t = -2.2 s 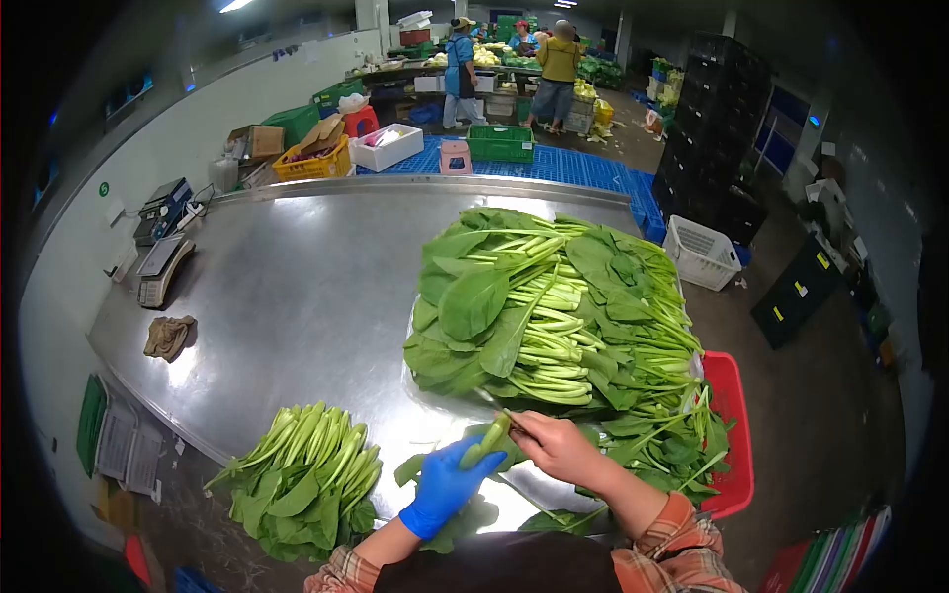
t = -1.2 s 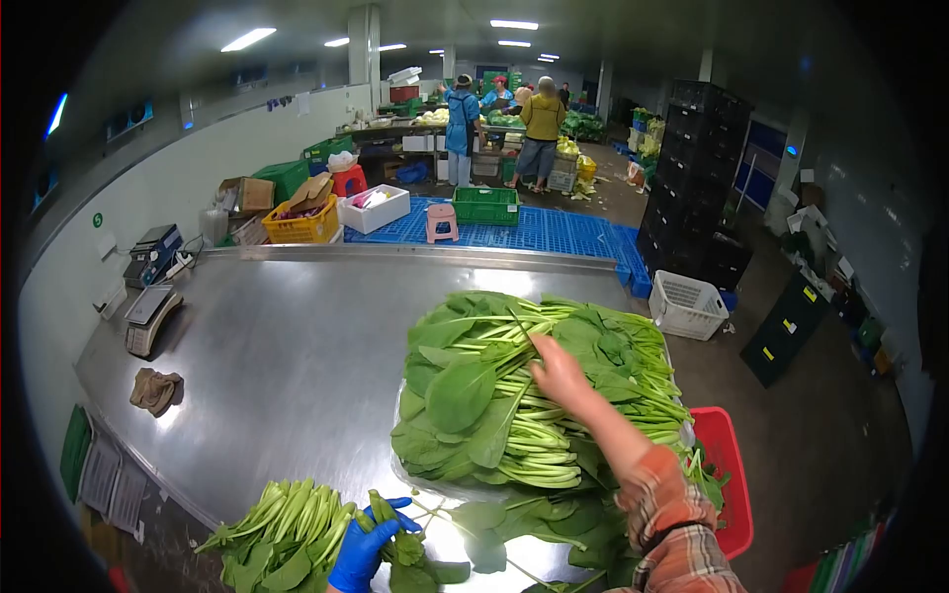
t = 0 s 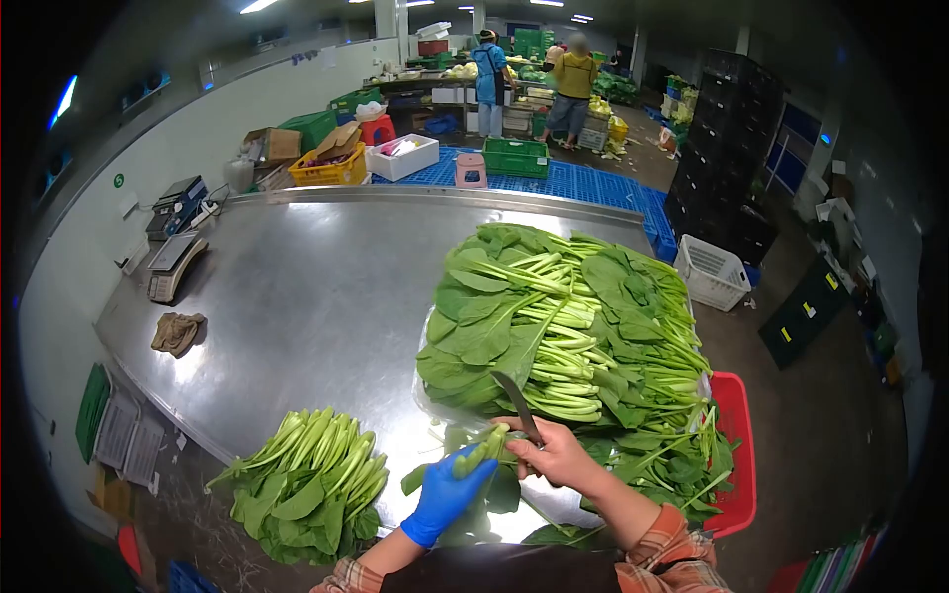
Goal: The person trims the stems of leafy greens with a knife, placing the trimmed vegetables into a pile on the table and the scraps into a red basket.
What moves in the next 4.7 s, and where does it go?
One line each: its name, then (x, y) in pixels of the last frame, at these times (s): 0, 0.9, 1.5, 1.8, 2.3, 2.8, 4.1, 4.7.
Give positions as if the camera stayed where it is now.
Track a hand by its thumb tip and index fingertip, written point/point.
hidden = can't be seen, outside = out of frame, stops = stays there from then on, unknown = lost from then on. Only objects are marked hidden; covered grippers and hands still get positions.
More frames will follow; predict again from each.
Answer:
knife with dark blade: (520, 406) (559, 272) (522, 419) (521, 433) (558, 398) hidden (531, 412) (513, 393)
bunch of leafy greens: (474, 463) (438, 471) (476, 468) (479, 473) (487, 452) (459, 469) (483, 467) (482, 465)
left hand: (491, 464)/(487, 449) (453, 468)/(453, 448) (495, 482)/(491, 458) (494, 486)/(494, 478) (486, 454)/(473, 422) (465, 471)/(464, 446) (496, 477)/(495, 450) (483, 472)/(485, 440)
right hand: (507, 448)/(499, 430) (554, 293)/(563, 283) (522, 446)/(513, 425) (527, 445)/(515, 427) (526, 433)/(534, 425) (564, 273)/(553, 258) (537, 428)/(523, 403) (511, 425)/(515, 428)

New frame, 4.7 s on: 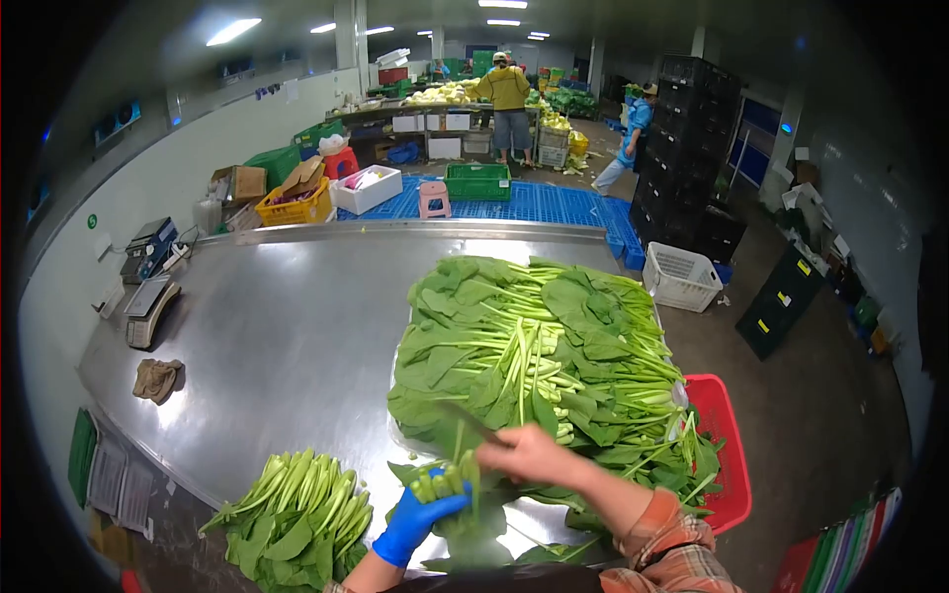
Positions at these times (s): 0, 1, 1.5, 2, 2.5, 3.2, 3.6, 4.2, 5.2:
knife with dark blade: (477, 427) (486, 444) (487, 429) (627, 374) (578, 338) (519, 425) (558, 433) (508, 457) (525, 440)
bunch of leafy greens: (457, 497) (451, 504) (452, 511) (209, 467) (233, 501) hidden hidden hidden hidden
left hand: (459, 504)/(458, 472) (463, 515)/(466, 472) (461, 519)/(470, 478) (241, 441)/(220, 395) (272, 466)/(245, 455) (482, 465)/(471, 443) (489, 436)/(476, 438) (469, 491)/(469, 472) (490, 490)/(481, 469)
right hand: (478, 458)/(484, 459) (497, 464)/(479, 438) (480, 469)/(479, 452) (620, 408)/(629, 407) (563, 365)/(567, 366) (499, 454)/(494, 451) (553, 457)/(546, 446) (513, 476)/(509, 465) (509, 482)/(499, 460)

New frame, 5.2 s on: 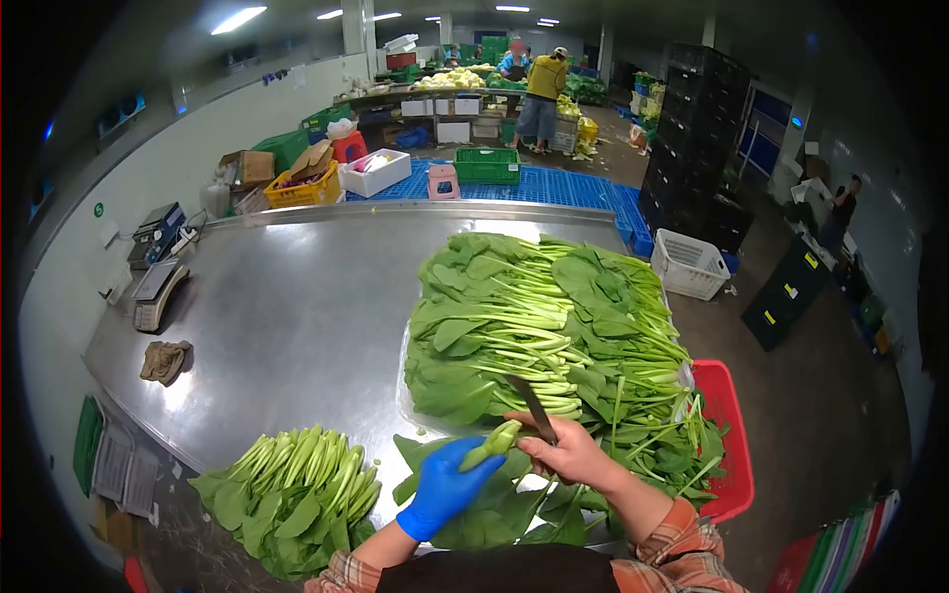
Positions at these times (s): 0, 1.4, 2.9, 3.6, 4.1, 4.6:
knife with dark blade: (535, 409) (571, 326) hidden (522, 436) (565, 394) (563, 309)
bunch of leafy greens: (482, 457) (400, 453) (385, 504) (485, 483) (445, 478) (196, 453)
left hand: (500, 460)/(491, 439) (433, 446)/(420, 410) (367, 485)/(378, 444) (513, 492)/(512, 464) (458, 488)/(459, 429) (225, 415)/(223, 392)
right hand: (519, 451)/(509, 430) (552, 360)/(559, 341) (542, 470)/(536, 457) (525, 454)/(515, 433) (549, 418)/(558, 415) (555, 331)/(567, 324)

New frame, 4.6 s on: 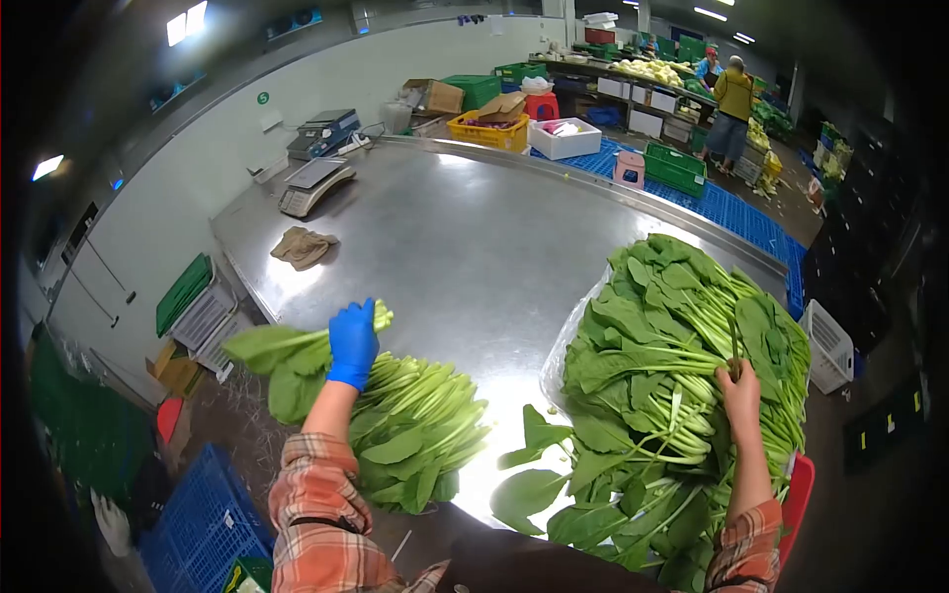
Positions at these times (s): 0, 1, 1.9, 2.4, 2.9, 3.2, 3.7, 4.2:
knife with dark blade: (735, 351) hidden hidden hidden hidden (682, 459) (648, 455) (665, 450)
bunch of leafy greens: hidden (628, 429) (594, 480) (590, 444) (563, 457) (563, 473) (595, 479) (606, 488)
left hand: (364, 324)/(371, 301) (610, 483)/(609, 440) (609, 460)/(619, 457) (597, 456)/(609, 426) (592, 460)/(600, 436) (616, 487)/(625, 455) (611, 490)/(611, 468) (617, 481)/(620, 476)
right hand: (721, 370)/(731, 366) (674, 410)/(672, 390) (641, 465)/(644, 440) (704, 415)/(715, 405) (698, 426)/(713, 408) (652, 483)/(656, 459) (646, 475)/(645, 452) (638, 476)/(640, 452)

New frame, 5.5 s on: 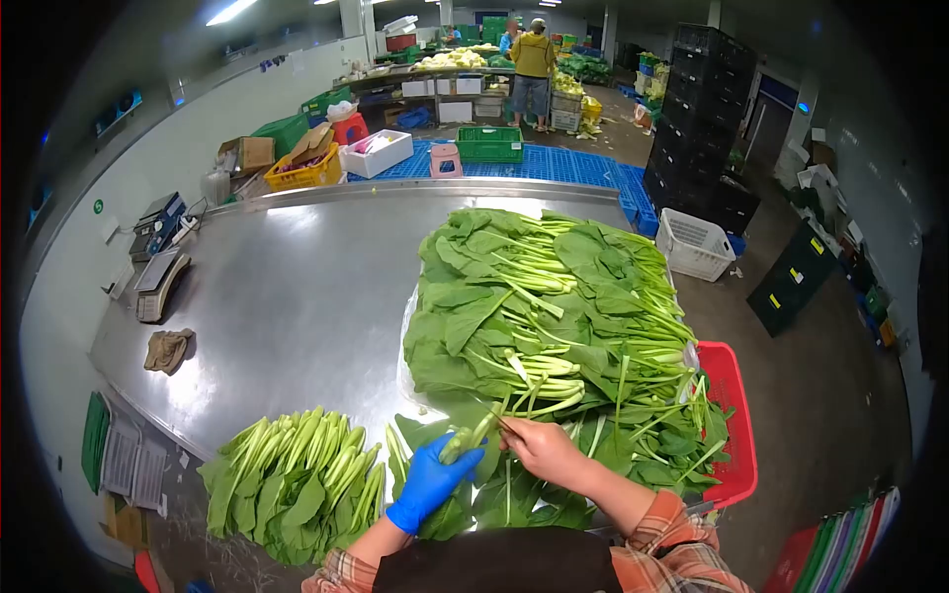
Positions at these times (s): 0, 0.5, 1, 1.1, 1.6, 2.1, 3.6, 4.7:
knife with dark blade: (501, 423) (536, 389) (564, 360) (572, 362) (599, 363) (498, 401) hidden (694, 289)
bunch of leafy greens: (458, 457) (390, 451) (360, 454) (366, 452) (406, 450) (460, 447) (232, 460) hidden
left hand: (481, 456)/(477, 442) (406, 449)/(401, 427) (372, 440)/(359, 405) (380, 438)/(373, 419) (430, 452)/(425, 424) (486, 445)/(478, 420) (262, 429)/(233, 410) (453, 418)/(457, 405)
right hand: (508, 436)/(499, 423) (573, 383)/(574, 375) (559, 393)/(571, 368) (562, 392)/(572, 372) (567, 426)/(571, 398) (508, 422)/(496, 401) (678, 371)/(681, 367) (673, 307)/(677, 299)

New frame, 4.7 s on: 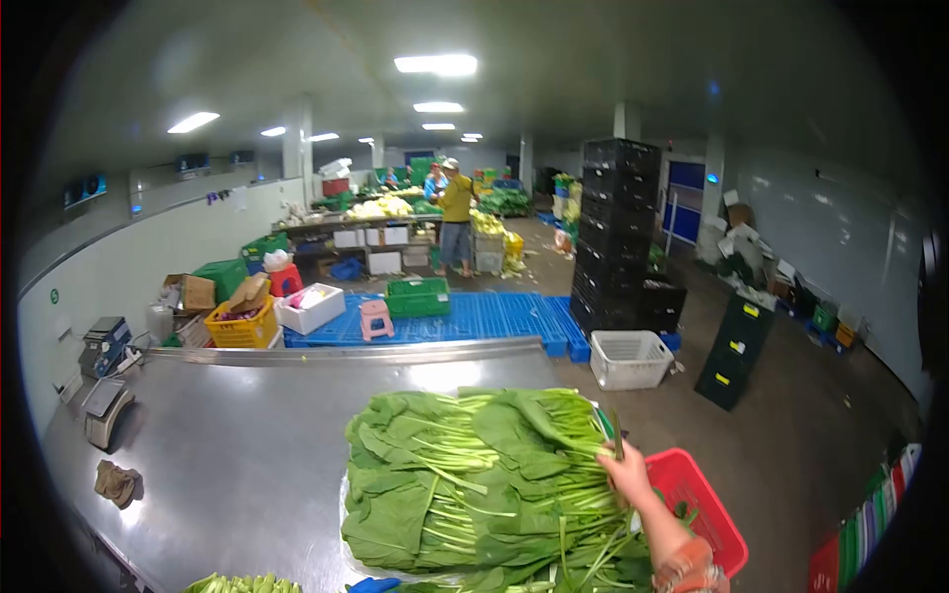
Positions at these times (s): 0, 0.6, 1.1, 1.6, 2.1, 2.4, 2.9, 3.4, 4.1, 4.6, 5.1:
knife with dark blade: (617, 436) (467, 554) (451, 577) outside (482, 590) outside (562, 557) outside (525, 574) (533, 588) (535, 553)
leafy green stalk: (560, 430) (416, 592) outside outside outside outside outside hidden hidden hidden hidden
bunch of leafy greens: hidden hidden hidden hidden hidden hidden outside outside (304, 479) outside outside
left hand: outside/(393, 585) (434, 589)/(432, 579) outside outside outside outside outside outside (245, 434)/(275, 398) (323, 577)/(334, 555) outside/(342, 576)
right hand: (597, 459)/(602, 449) (460, 578)/(446, 562) (462, 589)/(446, 577) outside outside outside (549, 585)/(548, 572) outside outside/(508, 590) outside/(535, 589) (513, 581)/(517, 565)

